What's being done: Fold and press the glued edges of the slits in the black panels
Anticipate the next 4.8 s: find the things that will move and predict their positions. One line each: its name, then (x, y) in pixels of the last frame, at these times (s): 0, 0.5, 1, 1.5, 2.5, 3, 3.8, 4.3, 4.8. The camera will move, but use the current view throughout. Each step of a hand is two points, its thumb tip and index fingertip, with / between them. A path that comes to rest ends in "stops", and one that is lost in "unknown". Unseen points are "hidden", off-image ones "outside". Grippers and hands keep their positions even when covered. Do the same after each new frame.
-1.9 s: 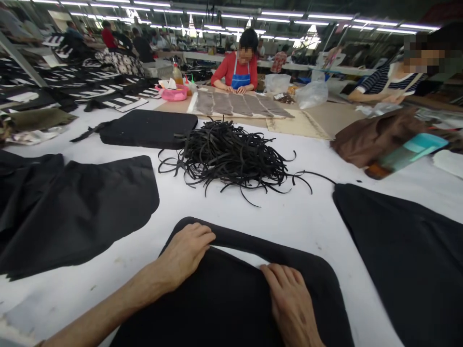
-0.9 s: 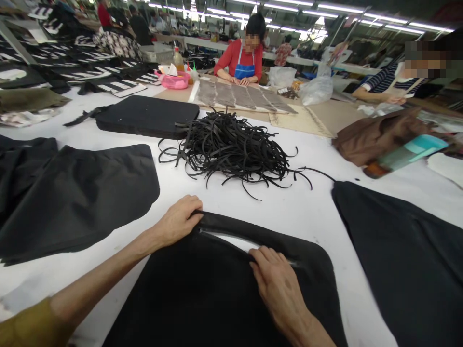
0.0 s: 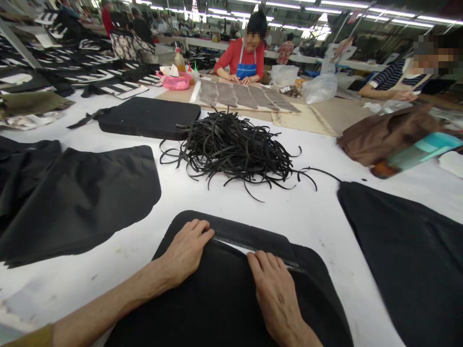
black fabric panel with slit: (228, 287) (228, 283) (229, 283) (228, 284) (231, 293) (234, 296) (234, 296) (226, 292) (225, 293)
left hand: (199, 241)/(215, 235) (220, 246)/(231, 246) (224, 250)/(228, 253) (224, 251)/(229, 255) (222, 267)/(240, 257) (219, 263)/(236, 262) (220, 258)/(233, 257) (197, 254)/(202, 252) (178, 237)/(188, 235)
right hand: (260, 269)/(246, 257) (243, 252)/(235, 252) (243, 253)/(237, 254) (248, 254)/(240, 252) (252, 268)/(244, 260) (286, 280)/(272, 269) (313, 293)/(293, 271) (316, 297)/(296, 274) (316, 295)/(301, 274)

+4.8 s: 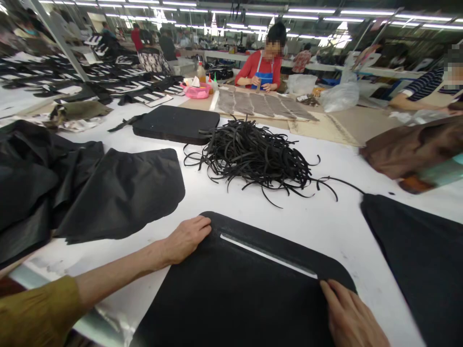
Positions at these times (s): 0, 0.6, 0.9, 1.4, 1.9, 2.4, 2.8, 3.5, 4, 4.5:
black fabric panel with slit: (246, 291) (244, 292) (244, 293) (252, 300) (256, 304) (247, 299) (244, 288) (244, 284) (246, 283) (250, 286)
left hand: (203, 233)/(211, 233) (204, 255)/(222, 242) (203, 236)/(215, 230) (218, 257)/(237, 248) (219, 256)/(240, 250) (211, 237)/(219, 241) (219, 232)/(224, 237) (225, 236)/(224, 238) (223, 235)/(228, 233) (226, 230)/(227, 235)
right hand: (339, 306)/(323, 283) (252, 270)/(241, 251) (258, 271)/(243, 255) (249, 270)/(242, 251) (315, 305)/(300, 276) (308, 283)/(301, 279) (239, 242)/(234, 241) (237, 236)/(234, 239) (258, 246)/(252, 241) (283, 254)/(280, 257)

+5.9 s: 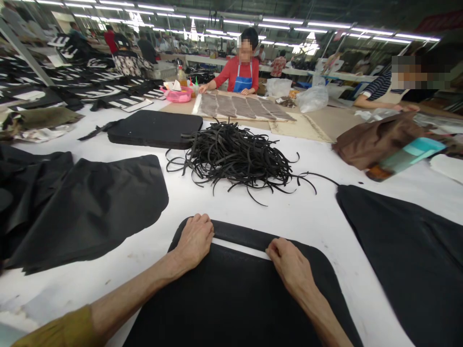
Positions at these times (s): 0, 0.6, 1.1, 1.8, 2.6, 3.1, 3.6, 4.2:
black fabric panel with slit: (235, 291) (234, 291) (244, 293) (246, 297) (240, 299) (272, 260) (251, 268) (243, 294)
left hand: (212, 230)/(212, 237) (212, 233)/(216, 233) (213, 254)/(227, 239) (230, 256)/(256, 246) (211, 254)/(229, 241) unknown
right hand: (273, 249)/(272, 257) (274, 249)/(273, 255) (275, 248)/(273, 255) (275, 248)/(273, 254) (271, 248)/(269, 254) (273, 250)/(268, 246) (273, 255)/(272, 252) (299, 262)/(296, 264)

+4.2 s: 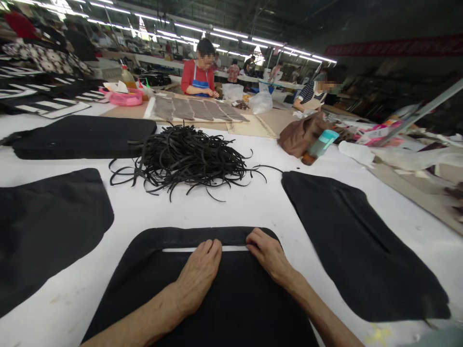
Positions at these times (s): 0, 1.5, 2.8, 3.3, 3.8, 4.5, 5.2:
left hand: (208, 267)/(222, 245) (209, 263)/(226, 247) (231, 258)/(248, 243) (236, 259)/(257, 243) (228, 275)/(234, 252) (238, 296)/(238, 255) (169, 295)/(175, 259)
right hand: (250, 245)/(248, 247) (255, 240)/(253, 245) (257, 241)/(261, 237) (259, 240)/(262, 239) (268, 247)/(259, 240) (248, 262)/(235, 246) (266, 263)/(258, 247)

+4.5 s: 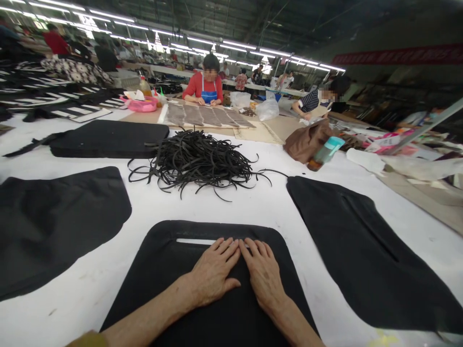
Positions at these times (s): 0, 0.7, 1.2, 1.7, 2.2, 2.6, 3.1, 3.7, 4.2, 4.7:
black fabric panel with slit: (211, 287) (210, 286) (210, 293) (211, 292) (208, 291) (207, 292) (208, 292) (208, 294) (207, 297) (220, 301)
left hand: (244, 287)/(245, 250) (181, 281)/(187, 249) (185, 308)/(188, 268) stops
right hand: (254, 258)/(241, 243) (271, 261)/(264, 245) (181, 241)/(182, 239) (179, 242)/(183, 239) (186, 241)/(184, 245) (181, 248)/(180, 251) (183, 251)/(180, 251) (181, 248)/(181, 251) (193, 250)/(186, 243) (198, 279)/(196, 254)

